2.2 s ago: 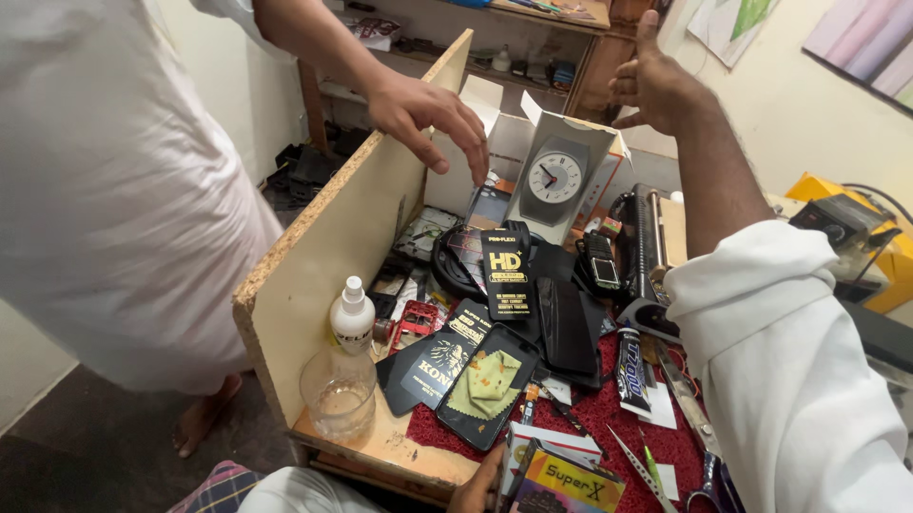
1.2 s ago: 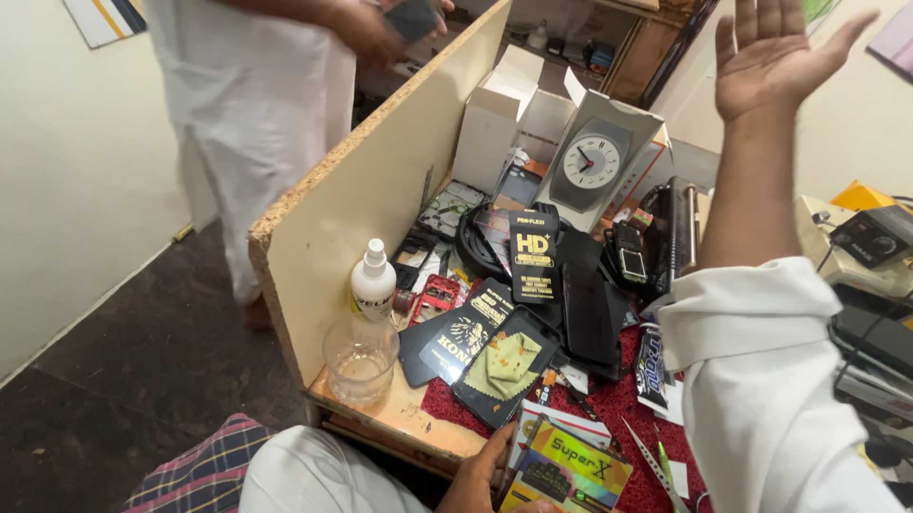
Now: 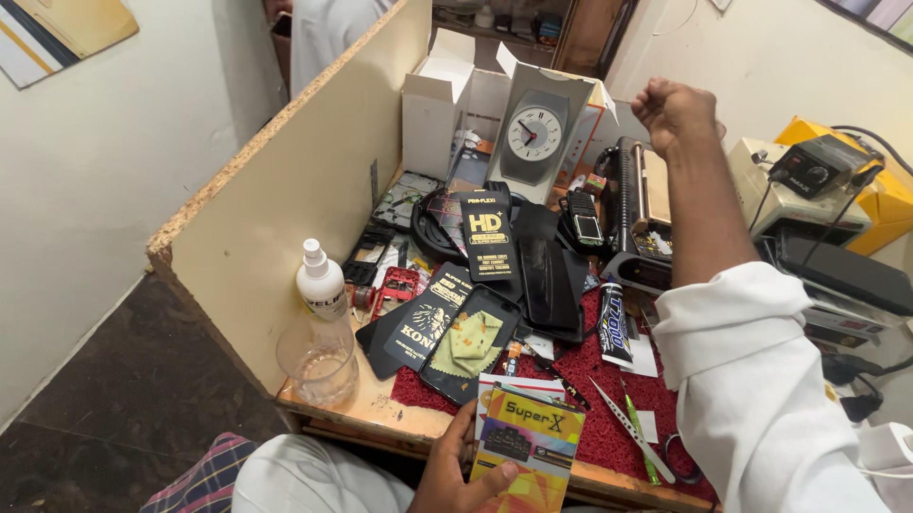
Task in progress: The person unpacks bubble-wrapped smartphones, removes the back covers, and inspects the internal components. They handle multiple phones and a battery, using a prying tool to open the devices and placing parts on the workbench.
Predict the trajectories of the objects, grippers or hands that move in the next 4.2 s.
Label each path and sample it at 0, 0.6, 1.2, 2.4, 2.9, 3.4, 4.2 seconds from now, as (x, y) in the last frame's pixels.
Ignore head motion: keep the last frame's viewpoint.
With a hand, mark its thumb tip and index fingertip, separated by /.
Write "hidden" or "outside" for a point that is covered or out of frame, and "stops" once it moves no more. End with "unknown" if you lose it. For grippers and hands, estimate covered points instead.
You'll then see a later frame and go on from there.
right hand: (651, 69)/(645, 74) (682, 36)/(634, 52) (731, 12)/(657, 52) (753, 21)/(658, 69) (751, 20)/(655, 64) (746, 30)/(657, 69) (742, 47)/(661, 75)

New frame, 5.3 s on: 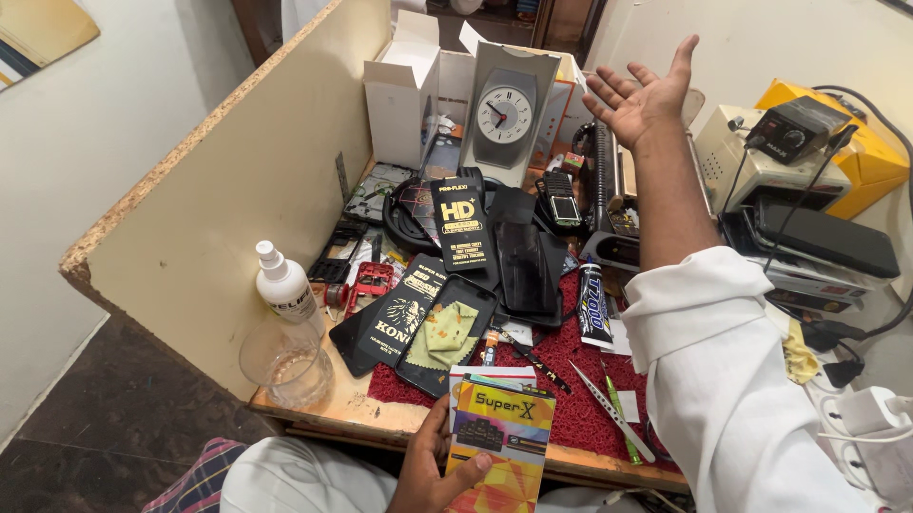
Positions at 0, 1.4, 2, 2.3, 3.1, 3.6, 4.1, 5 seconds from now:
yellow Super X screen protector box: (498, 450) (467, 290) (383, 263) stops
white printed screen protector box: (489, 376) (427, 313) (367, 311) stops
bubble-wrapped smartphone: hidden hidden outside (404, 29) outside outside outside outside
left hand: (483, 456)/(469, 389) (466, 268)/(443, 252) (489, 204)/(423, 170) (408, 128)/(390, 113) outside/(464, 507) outside outside outside/(498, 510)
right hand: (702, 27)/(631, 56) outside/(507, 2) outside outside outside outside outside outside

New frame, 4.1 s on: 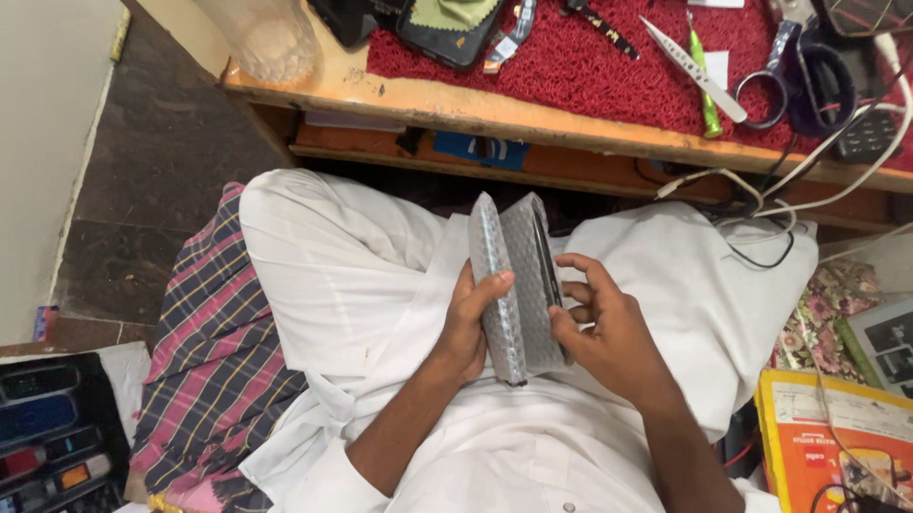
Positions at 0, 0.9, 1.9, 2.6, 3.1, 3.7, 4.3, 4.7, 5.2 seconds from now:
clear bubble wrap sleeve: (534, 282) (591, 279) (612, 296) (613, 257) (575, 230) (558, 230) (537, 214) (469, 196) (472, 202)
bubble-wrapped smartphone: (495, 291) (519, 294) (494, 212) (546, 166) hidden hidden hidden hidden hidden
left hand: (504, 276)/(507, 247) (538, 301)/(530, 226) (492, 169)/(541, 176) (540, 187)/(538, 128) (513, 165)/(510, 161) (487, 172)/(496, 170) (490, 173)/(494, 186) (421, 153)/(429, 170) (458, 191)/(415, 168)
right hand: (554, 317)/(558, 262) (557, 296)/(563, 256) (615, 285)/(610, 262) (609, 255)/(600, 237) (570, 215)/(558, 203) (578, 198)/(560, 202) (614, 188)/(597, 193) (626, 184)/(613, 180) (623, 184)/(611, 176)

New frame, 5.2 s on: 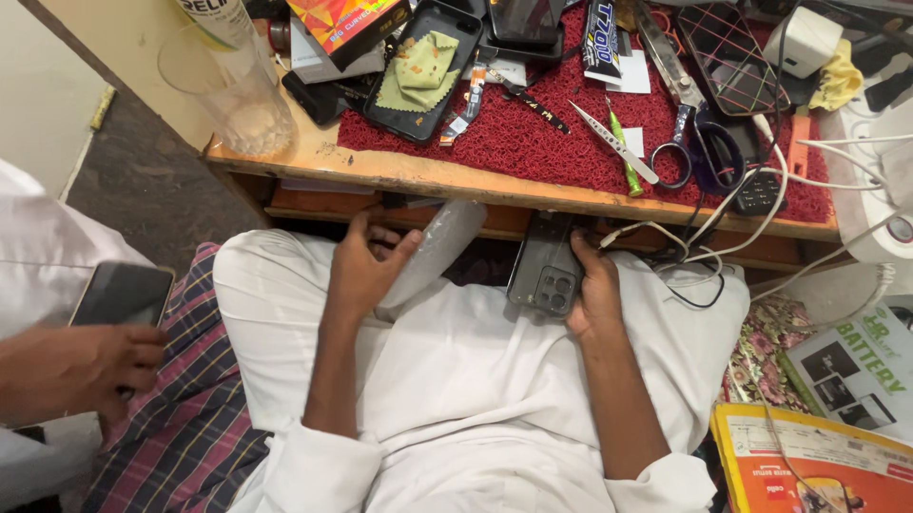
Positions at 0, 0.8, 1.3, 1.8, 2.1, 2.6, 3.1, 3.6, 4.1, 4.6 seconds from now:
clear bubble wrap sleeve: (432, 254) (428, 245) (472, 249) stops
dark smartphone: (546, 268) (548, 269) (539, 267) (544, 272) (544, 272) (539, 275) (534, 273) (534, 276) (570, 280) (566, 283)
gray phone back cover: (548, 275) (549, 276) (535, 275) (528, 254) (407, 235) hidden hidden hidden hidden hidden
left hand: (426, 245)/(386, 224) (372, 223)/(359, 218) (534, 278)/(497, 233) (533, 282)/(503, 223) (424, 264)/(403, 214) (380, 237)/(379, 195) (379, 235)/(375, 184) (501, 280)/(491, 255) (545, 334)/(551, 293) (553, 325)/(539, 286)
right hand: (577, 235)/(567, 228) (575, 242)/(559, 237) (556, 243)/(548, 227) (577, 241)/(535, 228) (582, 245)/(535, 236) (549, 259)/(537, 245) (540, 265)/(538, 249) (551, 266)/(543, 250) (573, 260)/(545, 269) (570, 250)/(541, 260)

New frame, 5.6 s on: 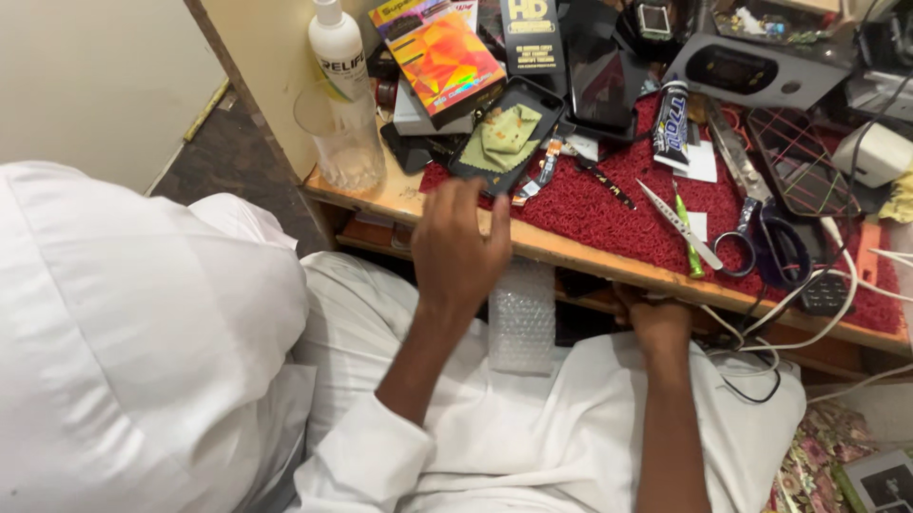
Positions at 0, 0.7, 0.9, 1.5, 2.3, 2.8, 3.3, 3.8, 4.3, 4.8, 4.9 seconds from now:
yellow Super X screen protector box: (438, 54) (438, 54) (438, 54) (438, 54) (438, 54) (438, 54) (438, 54) (433, 26) outside outside outside
white printed screen protector box: (425, 108) (425, 108) (425, 108) (425, 108) (425, 108) (425, 108) (425, 108) (425, 108) (454, 77) (440, 36) (430, 47)
clear bubble wrap sleeve: (522, 316) (539, 305) (585, 284) hidden hidden hidden hidden hidden hidden hidden hidden
left hand: (504, 204)/(482, 187) (493, 312)/(481, 297) (476, 286)/(450, 266) (499, 296)/(507, 274) (539, 321)/(535, 310) (532, 321)/(538, 302) (537, 332)/(540, 324) (530, 221)/(515, 213) (488, 129)/(433, 52) (449, 78)/(421, 19) (438, 84)/(415, 26)
right hand: (618, 277)/(627, 275) (572, 346)/(570, 330) (637, 306)/(635, 299) (598, 329)/(596, 326) (601, 318)/(603, 320) (606, 364)/(607, 357) (497, 187)/(529, 139) outside (511, 67)/(528, 56) (742, 262)/(754, 253) (781, 288)/(799, 277)

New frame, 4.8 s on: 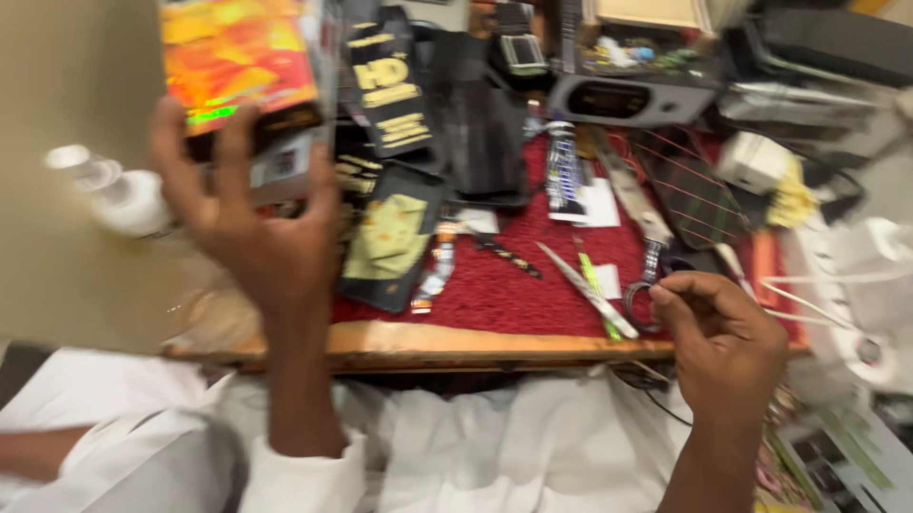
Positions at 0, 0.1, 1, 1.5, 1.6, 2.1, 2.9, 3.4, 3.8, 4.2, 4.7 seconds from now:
white printed screen protector box: (285, 143) (282, 147) (282, 194) (282, 194) (282, 194) (282, 194) hidden hidden hidden hidden hidden
bubble-wrapped smartphone: hidden hidden hidden hidden hidden hidden (393, 327) (420, 371) (398, 387) (378, 378) (372, 376)
left hand: (314, 172)/(258, 123) (307, 174)/(256, 126) (506, 449)/(507, 428) (508, 442)/(507, 438) (485, 408)/(482, 403) (405, 326)/(387, 288) (405, 370)/(411, 353) (315, 360)/(348, 340) (335, 345)/(397, 325) (293, 360)/(349, 314) (273, 354)/(322, 310)
right hand: (657, 291)/(666, 280) (697, 310)/(710, 297) (538, 467)/(538, 444) (523, 495)/(513, 441) (511, 478)/(502, 425) (446, 327)/(428, 331) (434, 315)/(429, 337) (444, 355)/(422, 347) (455, 366)/(434, 370) (452, 400)/(438, 402) (458, 401)/(441, 396)

